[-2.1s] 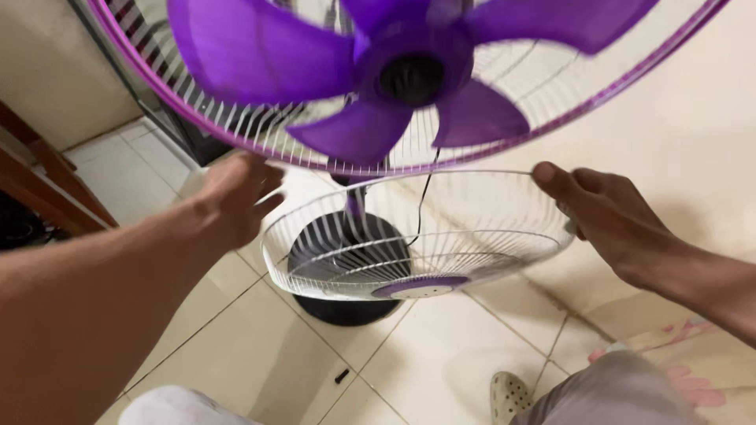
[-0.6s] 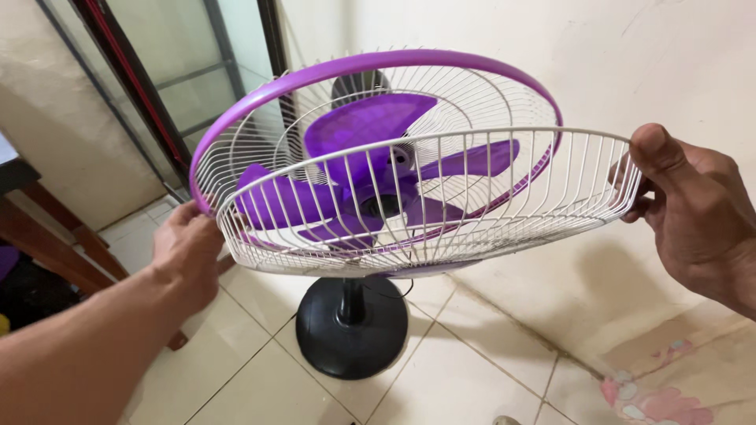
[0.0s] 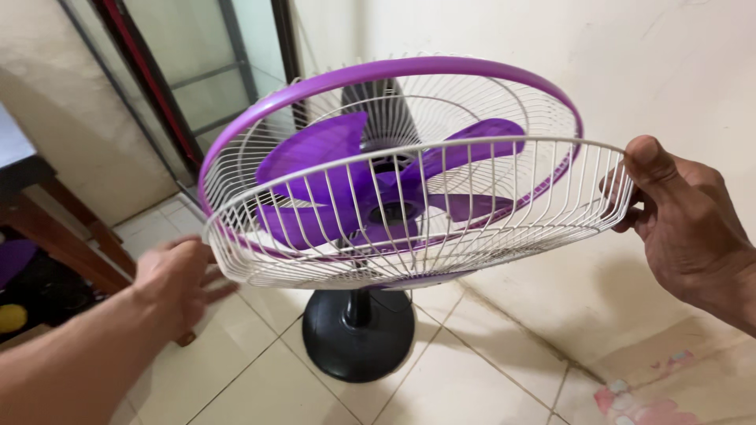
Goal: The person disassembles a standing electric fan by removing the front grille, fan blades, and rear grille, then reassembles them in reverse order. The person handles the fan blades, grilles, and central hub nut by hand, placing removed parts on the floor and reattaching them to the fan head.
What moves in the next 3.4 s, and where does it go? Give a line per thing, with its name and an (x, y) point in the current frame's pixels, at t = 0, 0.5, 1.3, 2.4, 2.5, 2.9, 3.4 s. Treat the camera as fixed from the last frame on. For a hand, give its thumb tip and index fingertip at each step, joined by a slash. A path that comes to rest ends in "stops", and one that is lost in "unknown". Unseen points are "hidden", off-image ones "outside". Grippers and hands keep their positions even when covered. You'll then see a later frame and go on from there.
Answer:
white wire front fan grille: (416, 220) (421, 221) (452, 348) (430, 330) (424, 331) (434, 278) (429, 201)
left hand: (224, 238)/(213, 242) (225, 257)/(246, 247) (401, 231)/(403, 237) (353, 283)/(342, 297) (306, 287)/(299, 302) (180, 283)/(237, 293) (199, 234)/(238, 240)
right hand: (647, 140)/(613, 192) (620, 141)/(604, 199) (532, 295)/(567, 313) (549, 267)/(579, 302) (556, 263)/(582, 297) (666, 194)/(636, 233) (675, 112)/(627, 175)

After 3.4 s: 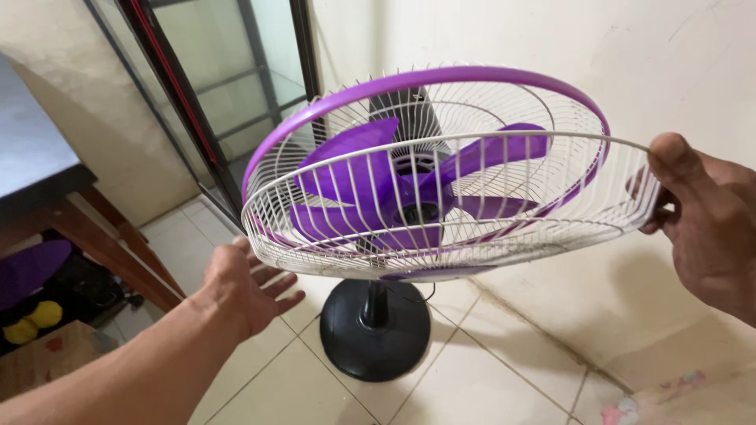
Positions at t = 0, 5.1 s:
white wire front fan grille: (449, 215) (407, 158)
left hand: (241, 243)/(272, 248) (343, 259)/(340, 242)
right hand: (675, 141)/(633, 193) (577, 122)/(583, 111)

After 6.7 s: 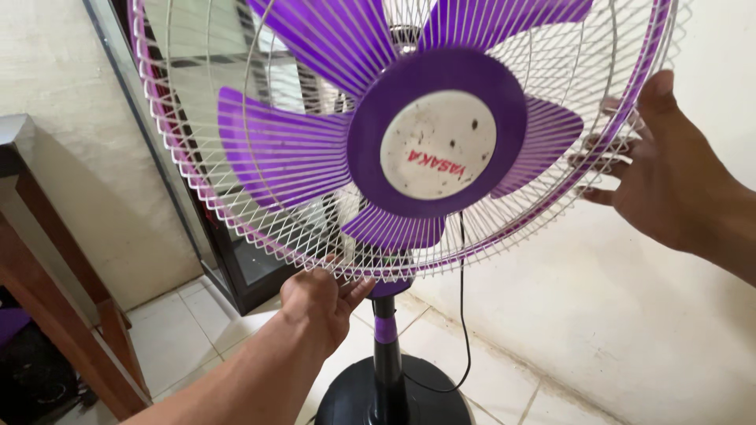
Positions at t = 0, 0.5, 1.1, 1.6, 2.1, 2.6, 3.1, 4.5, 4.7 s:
white wire front fan grille: (430, 132) (429, 136) (447, 136) (451, 136) (428, 130) (453, 120) (436, 124) (406, 424) outside
left hand: (322, 278)/(332, 276) (320, 279)/(339, 279) (326, 279)/(347, 278) (327, 267)/(354, 265) (303, 264)/(305, 260) (302, 285)/(301, 264) (266, 235)/(273, 241) (146, 411)/outside outside
right hand: (662, 80)/(601, 101) (637, 101)/(585, 112) (652, 103)/(607, 135) (645, 104)/(632, 116) (611, 103)/(617, 116) (653, 76)/(651, 61) (634, 58)/(634, 63) (611, 347)/(610, 329) outside

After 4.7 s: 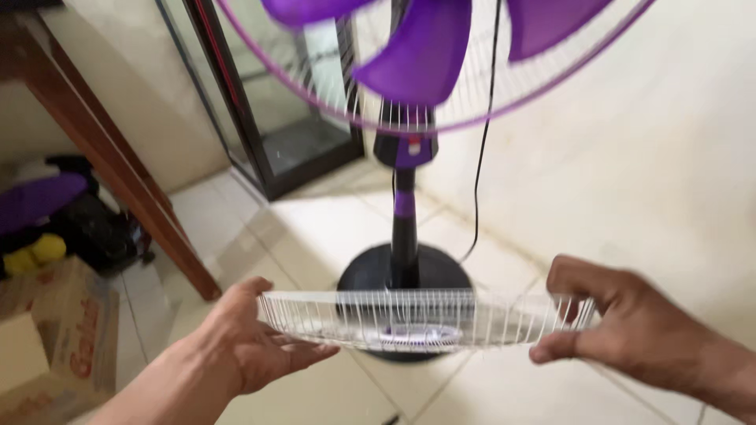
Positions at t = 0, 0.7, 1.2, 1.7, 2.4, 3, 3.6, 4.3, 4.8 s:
white wire front fan grille: (423, 322) (423, 347) (425, 364) stops
purple fan rim ring: (431, 24) hidden hidden outside outside outside outside outside outside
left hand: (266, 287)/(297, 321) (347, 386)/(340, 392) (364, 207)/(354, 219) outside outside unknown
right hand: (549, 348)/(575, 316) outside/(524, 419) (531, 216)/(535, 214) outside outside unknown

